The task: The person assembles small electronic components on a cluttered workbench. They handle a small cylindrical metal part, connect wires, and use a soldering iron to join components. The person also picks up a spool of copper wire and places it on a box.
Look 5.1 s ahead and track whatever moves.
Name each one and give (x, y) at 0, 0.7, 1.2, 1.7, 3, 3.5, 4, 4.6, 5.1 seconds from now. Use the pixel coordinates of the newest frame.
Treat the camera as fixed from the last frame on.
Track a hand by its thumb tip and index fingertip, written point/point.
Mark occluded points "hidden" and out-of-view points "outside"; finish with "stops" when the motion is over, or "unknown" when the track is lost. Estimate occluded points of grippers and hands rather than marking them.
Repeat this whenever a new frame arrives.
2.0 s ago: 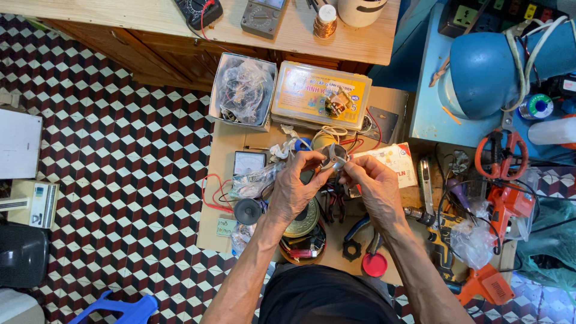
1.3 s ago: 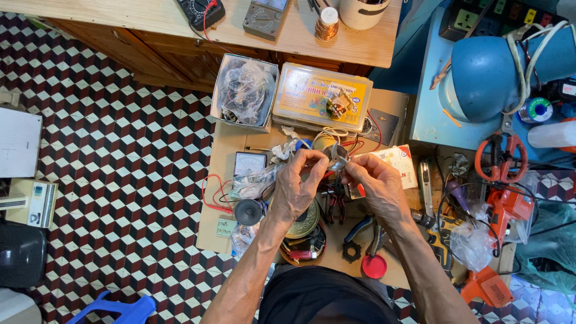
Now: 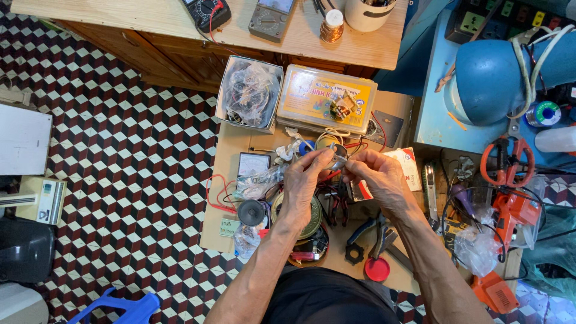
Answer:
round metal disc part: (337, 155) (336, 151) (332, 154) (332, 162) (327, 175) (320, 173) (315, 179) stops
small curved metal blade: (338, 161) (340, 158) (337, 160) (335, 168) (331, 182) (323, 181) (319, 186) stops
left hand: (327, 155)/(330, 153) (328, 149)/(332, 147) (324, 151)/(329, 152) (322, 159)/(325, 160) (315, 173)/(317, 173) (308, 171)/(311, 174) (303, 176)/(305, 179) stops
right hand: (352, 163)/(348, 167) (358, 155)/(350, 162) (357, 166)/(353, 154) (345, 179)/(350, 167) (343, 194)/(347, 182) (335, 193)/(340, 180) (333, 200)/(337, 188) (331, 203)/(337, 187) (327, 201)/(333, 185)

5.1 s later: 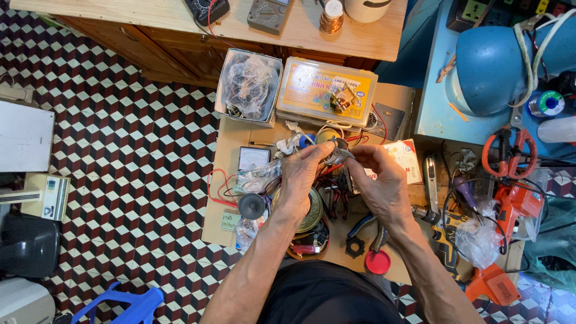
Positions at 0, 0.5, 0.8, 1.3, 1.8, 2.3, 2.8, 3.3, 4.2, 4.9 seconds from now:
round metal disc part: (337, 148) (339, 147) (338, 148) (337, 147) (336, 148) (336, 149) (337, 147) (349, 124) (330, 130) (306, 117)
small curved metal blade: (341, 154) (342, 153) (341, 153) (340, 152) (338, 154) (338, 154) (339, 153) (348, 127) (329, 132) (306, 119)
left hand: (329, 147)/(331, 147) (331, 145)/(332, 148) (329, 146)/(332, 147) (329, 146)/(331, 148) (325, 147)/(328, 147) (327, 147)/(328, 148) (328, 145)/(329, 149) (340, 115)/(342, 116) (310, 127)/(316, 125) (294, 109)/(298, 108)
right hand: (349, 163)/(353, 153) (351, 160)/(355, 151) (349, 160)/(354, 151) (349, 160)/(353, 151) (347, 161)/(352, 153) (347, 161)/(351, 155) (347, 161)/(353, 153) (354, 136)/(359, 111) (374, 176)/(376, 159) (389, 205)/(386, 194)

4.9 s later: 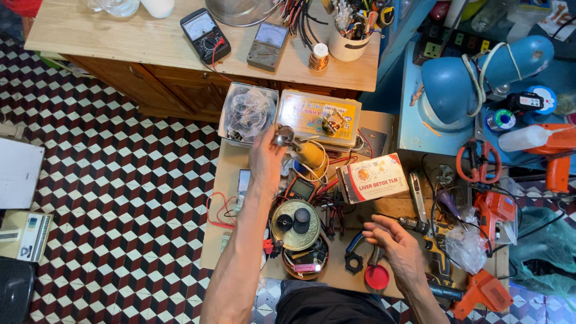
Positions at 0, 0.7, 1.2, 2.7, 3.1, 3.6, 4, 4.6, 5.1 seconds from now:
round metal disc part: (284, 137) (327, 151) (322, 151) (329, 158) (329, 158) (326, 156) (326, 155) (322, 152) (321, 152)
small curved metal blade: (284, 140) (331, 151) (362, 161) (361, 174) stops
left hand: (270, 129)/(275, 129) (317, 144)/(323, 142) (317, 157)/(314, 151) (330, 161)/(325, 156) (329, 161)/(327, 152) (327, 159)/(322, 155) (325, 157)/(322, 149) (315, 154)/(316, 145) (314, 153)/(316, 147)
right hand: (377, 228)/(373, 216) (343, 145)/(337, 150) (372, 166)/(366, 168) (370, 179)/(365, 183) stops

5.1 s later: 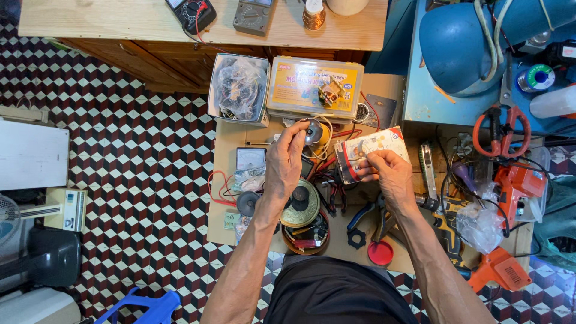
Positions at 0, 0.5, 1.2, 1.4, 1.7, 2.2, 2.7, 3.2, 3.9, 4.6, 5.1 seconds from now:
round metal disc part: (311, 131) (310, 130) (309, 131) (309, 130) (310, 130) (313, 133) (322, 132) (318, 133) (320, 135) (323, 137) (324, 136)
small curved metal blade: (362, 149) (361, 149) (361, 149) (361, 150) (361, 150) (360, 151) (360, 143) (322, 131) stops
left hand: (302, 133)/(305, 125) (302, 133)/(306, 126) (300, 133)/(303, 124) (300, 133)/(303, 124) (301, 133)/(305, 130) (304, 135)/(306, 131) (313, 135)/(315, 131) (300, 133)/(311, 130) (309, 135)/(310, 133) (313, 134)/(313, 132) (316, 133)/(317, 132)

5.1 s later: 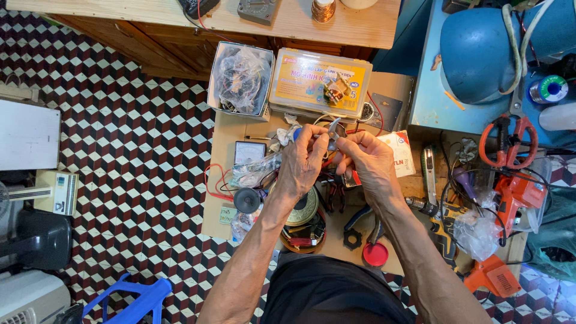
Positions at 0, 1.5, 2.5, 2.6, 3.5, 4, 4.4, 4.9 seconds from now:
round metal disc part: (332, 139) (330, 137) (334, 136) (334, 136) (334, 135) (335, 134) (330, 130) (323, 129)
small curved metal blade: (334, 133) (333, 133) (334, 132) (334, 132) (333, 130) (334, 131) (326, 132) (316, 135)
left hand: (324, 136)/(324, 134) (323, 137)/(322, 129) (320, 131)/(316, 132) (319, 131)/(316, 131) (319, 128)/(315, 131) (320, 129)/(315, 131) (312, 125)/(311, 127) (300, 127)/(300, 129)
right hand: (342, 140)/(342, 143) (339, 136)/(339, 141) (336, 140)/(338, 140) (336, 139)/(337, 140) (337, 137)/(335, 140) (338, 137)/(337, 139) (345, 137)/(339, 136) (321, 148)/(331, 117)

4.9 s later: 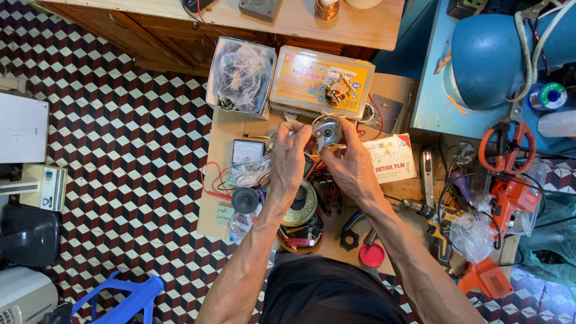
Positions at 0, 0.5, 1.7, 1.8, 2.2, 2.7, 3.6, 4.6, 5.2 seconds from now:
round metal disc part: (328, 131) (341, 128) (346, 129) (352, 125) (356, 123) (339, 123) (349, 122) (360, 130) (362, 128)
small curved metal blade: (320, 138) (294, 137) hidden hidden hidden hidden hidden hidden hidden
left hand: (306, 129)/(305, 131) (279, 131)/(281, 124) (341, 131)/(340, 121) (344, 132)/(339, 121) (344, 131)/(336, 118) (340, 128)/(337, 118) (338, 129)/(339, 117) (343, 132)/(341, 123) (344, 134)/(342, 125)
right hand: (325, 150)/(336, 120) (328, 133)/(335, 123) (331, 135)/(352, 122) (340, 129)/(371, 135) (360, 99)/(369, 85) (338, 122)/(354, 86) (353, 147)/(381, 99) (354, 145)/(375, 95) (348, 131)/(367, 115)

